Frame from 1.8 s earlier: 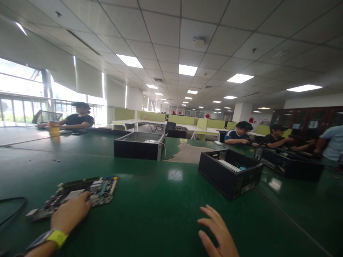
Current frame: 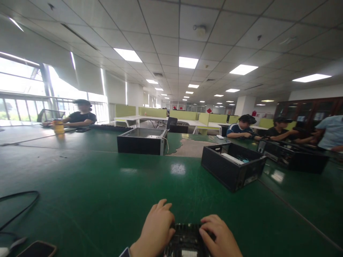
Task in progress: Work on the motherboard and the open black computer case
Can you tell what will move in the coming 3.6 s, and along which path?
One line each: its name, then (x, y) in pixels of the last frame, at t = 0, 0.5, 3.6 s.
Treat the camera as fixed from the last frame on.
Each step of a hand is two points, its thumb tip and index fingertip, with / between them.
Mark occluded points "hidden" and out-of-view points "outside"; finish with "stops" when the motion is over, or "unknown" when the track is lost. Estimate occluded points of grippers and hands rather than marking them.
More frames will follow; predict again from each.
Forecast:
motherboard: (186, 244) (186, 245) (110, 186)
left hand: (171, 233)/(174, 228) (170, 229)/(173, 229) (112, 192)/(118, 182)
right hand: (201, 230)/(199, 235) (201, 228)/(199, 236) (232, 167)/(236, 163)

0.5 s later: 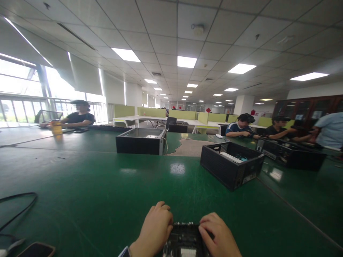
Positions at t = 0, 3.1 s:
motherboard: (185, 243) (108, 186)
left hand: (169, 228)/(173, 228) (111, 193)/(117, 182)
right hand: (201, 227)/(199, 235) (231, 166)/(235, 162)

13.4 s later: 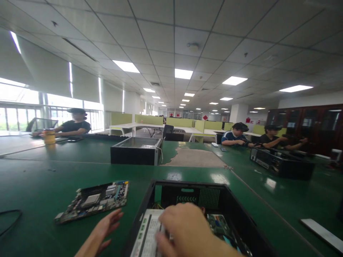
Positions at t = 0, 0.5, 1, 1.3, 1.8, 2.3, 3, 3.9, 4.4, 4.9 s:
motherboard: (95, 201) (95, 201) (97, 202) (107, 206) (157, 239) outside outside (151, 238) (139, 223) (80, 197)
open black computer case with components: (196, 227) (216, 194) (225, 179) (227, 172) stops

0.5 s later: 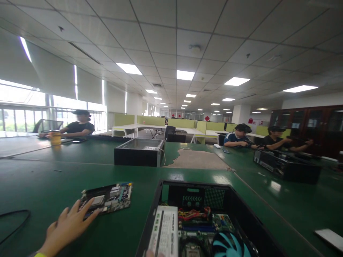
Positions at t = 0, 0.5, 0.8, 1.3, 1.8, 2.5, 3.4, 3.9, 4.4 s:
motherboard: (103, 201) (103, 203) (113, 208) (162, 242) outside outside (156, 241) (145, 226) (87, 198)
open black computer case with components: (221, 198) (229, 182) (231, 176) stops

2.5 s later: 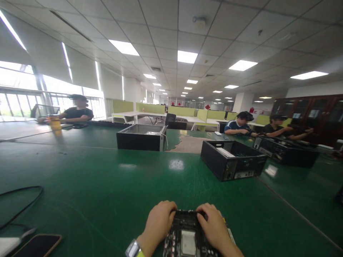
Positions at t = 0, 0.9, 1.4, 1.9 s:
motherboard: (190, 237) (165, 211) (154, 199) (94, 175)
right hand: (200, 215)/(196, 215) (202, 201)/(199, 204) (213, 193)/(209, 195) (224, 158)/(232, 153)

